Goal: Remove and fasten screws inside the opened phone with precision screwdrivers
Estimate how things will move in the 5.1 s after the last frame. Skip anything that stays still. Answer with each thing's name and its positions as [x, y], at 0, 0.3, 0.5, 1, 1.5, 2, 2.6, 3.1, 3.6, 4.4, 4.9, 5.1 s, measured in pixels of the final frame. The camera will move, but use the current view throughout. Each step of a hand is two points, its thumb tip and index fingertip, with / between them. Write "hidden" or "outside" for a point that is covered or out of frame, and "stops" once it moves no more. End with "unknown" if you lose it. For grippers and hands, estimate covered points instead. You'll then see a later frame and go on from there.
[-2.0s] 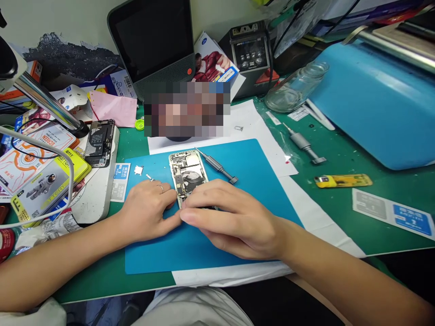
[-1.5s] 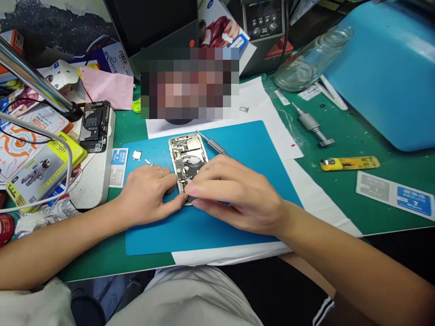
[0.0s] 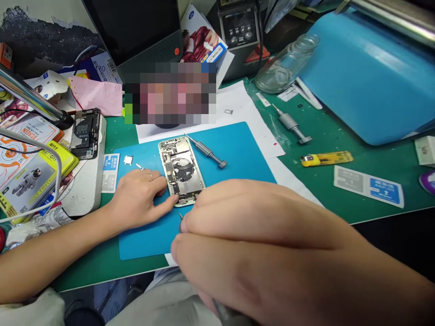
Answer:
gray precision screwdriver with silver rings: hidden hidden [237, 120] hidden hidden hidden hidden hidden hidden hidden hidden [241, 163]
dark gray precision screwdriver: [207, 152] [207, 152] [207, 152] [207, 152] [207, 152] [207, 152] [207, 152] [207, 152] [202, 155] [235, 163] [220, 150] [305, 125]
left hand: [174, 190]/[158, 199] [175, 195]/[158, 198] [175, 196]/[157, 199] [175, 195]/[157, 198] [172, 194]/[157, 199] [162, 190]/[156, 201] [186, 233]/[186, 204] [187, 231]/[182, 200] [186, 226]/[181, 197] [186, 225]/[182, 200] [186, 224]/[183, 200] [189, 221]/[182, 201]

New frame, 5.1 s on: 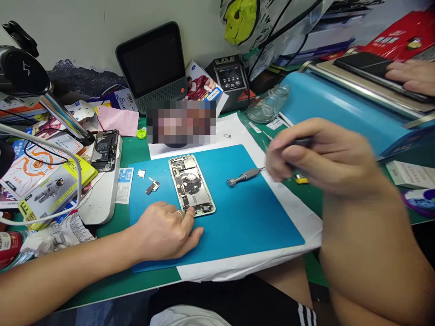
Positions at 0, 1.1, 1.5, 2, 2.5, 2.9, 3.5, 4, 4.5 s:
gray precision screwdriver with silver rings: [248, 175] [231, 163] [233, 154] [225, 151] [221, 147] [223, 151] stops
dark gray precision screwdriver: [296, 145] hidden hidden hidden hidden [239, 153] [245, 144] [237, 145] [251, 128]
right hand: [272, 153]/[266, 151] [233, 166]/[230, 169] [233, 155]/[230, 153] [224, 152]/[218, 148] [226, 148]/[220, 141] [236, 145]/[232, 142] [230, 154]/[241, 118] [227, 160]/[249, 130] [234, 162]/[273, 123]

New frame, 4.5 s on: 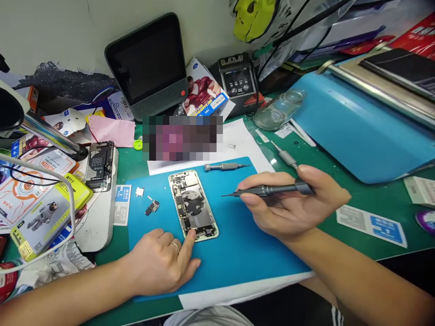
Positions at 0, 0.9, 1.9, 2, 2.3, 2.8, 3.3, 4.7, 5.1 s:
dark gray precision screwdriver: [271, 190] [256, 204] [214, 239] [212, 240] [210, 239] [208, 239] [203, 237] [210, 240] [210, 237]
left hand: [200, 262]/[196, 233] [203, 262]/[195, 233] [204, 262]/[193, 243] [204, 262]/[192, 245] [204, 264]/[192, 245] [204, 262]/[193, 244] [203, 260]/[193, 246] [204, 263]/[197, 239] [203, 262]/[195, 240]
right hand: [241, 194]/[294, 171] [229, 206]/[270, 189] [212, 242]/[212, 239] [211, 242]/[210, 237] [208, 242]/[206, 237] [207, 241]/[199, 244] [210, 244]/[199, 246] [209, 241]/[206, 238] [203, 237]/[204, 227]

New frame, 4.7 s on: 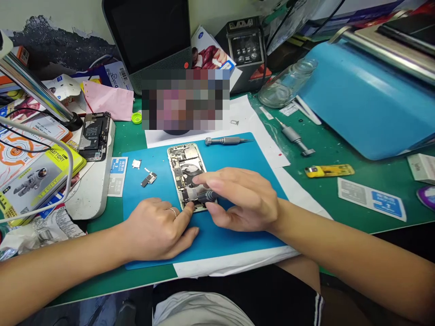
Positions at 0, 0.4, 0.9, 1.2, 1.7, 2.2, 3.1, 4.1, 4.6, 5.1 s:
dark gray precision screwdriver: [207, 196] [207, 193] [207, 192] [206, 191] [219, 174] [225, 177] [225, 174] [201, 197] [192, 197] [191, 195]
left hand: [199, 228]/[192, 209] [198, 227]/[191, 210] [199, 228]/[193, 208] [197, 226]/[192, 207] [195, 222]/[190, 205] [193, 211]/[191, 203] [179, 203]/[169, 214] [194, 231]/[188, 213] [197, 231]/[187, 216] [197, 232]/[185, 220]
right hand: [205, 200]/[203, 188] [199, 201]/[201, 176] [207, 196]/[202, 173] [203, 197]/[203, 177] [207, 187]/[220, 148] [212, 191]/[223, 150] [212, 188]/[226, 151] [192, 205]/[186, 196] [192, 207]/[183, 193] [186, 200]/[184, 196]

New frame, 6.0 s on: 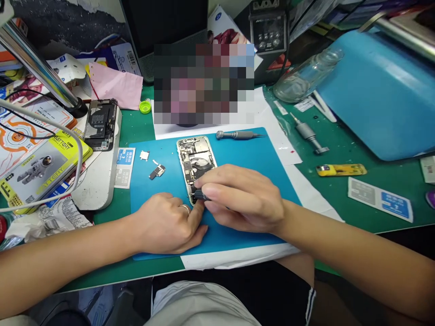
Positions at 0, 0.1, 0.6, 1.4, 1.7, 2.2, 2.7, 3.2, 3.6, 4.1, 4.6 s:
dark gray precision screwdriver: [201, 194] [202, 191] [205, 188] [211, 184] [212, 182] [213, 183] [214, 185] [216, 185] [212, 190] [209, 187] [214, 182]
left hand: [205, 223]/[189, 220] [205, 223]/[188, 219] [204, 221]/[186, 220] [208, 222]/[200, 204] [207, 223]/[199, 206] [207, 221]/[200, 205] [207, 222]/[197, 209] [208, 220]/[198, 206] [208, 220]/[191, 216] [206, 221]/[191, 217] [208, 223]/[201, 204]
right hand: [206, 201]/[195, 195] [199, 198]/[195, 190] [200, 191]/[195, 185] [211, 187]/[217, 164] [206, 192]/[220, 162] [209, 193]/[223, 165] [210, 196]/[221, 169] [209, 193]/[224, 166] [197, 193]/[193, 181] [199, 198]/[214, 176] [203, 190]/[216, 164]

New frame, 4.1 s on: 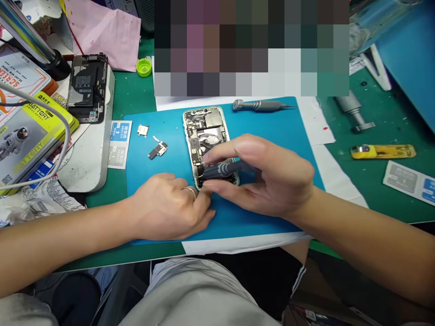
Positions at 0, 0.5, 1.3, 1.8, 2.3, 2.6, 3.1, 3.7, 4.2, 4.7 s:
dark gray precision screwdriver: [226, 168] [232, 162] [239, 158] [266, 137] [283, 125] [326, 99] [314, 107] [270, 138] [238, 130] [238, 130]
left hand: [211, 207]/[193, 202] [213, 209]/[205, 189] [213, 210]/[208, 186] [207, 180]/[193, 173] [201, 171]/[190, 176] [189, 166]/[179, 171] [204, 177]/[204, 182] [212, 233]/[218, 198] [217, 236]/[218, 193] [214, 231]/[217, 192]

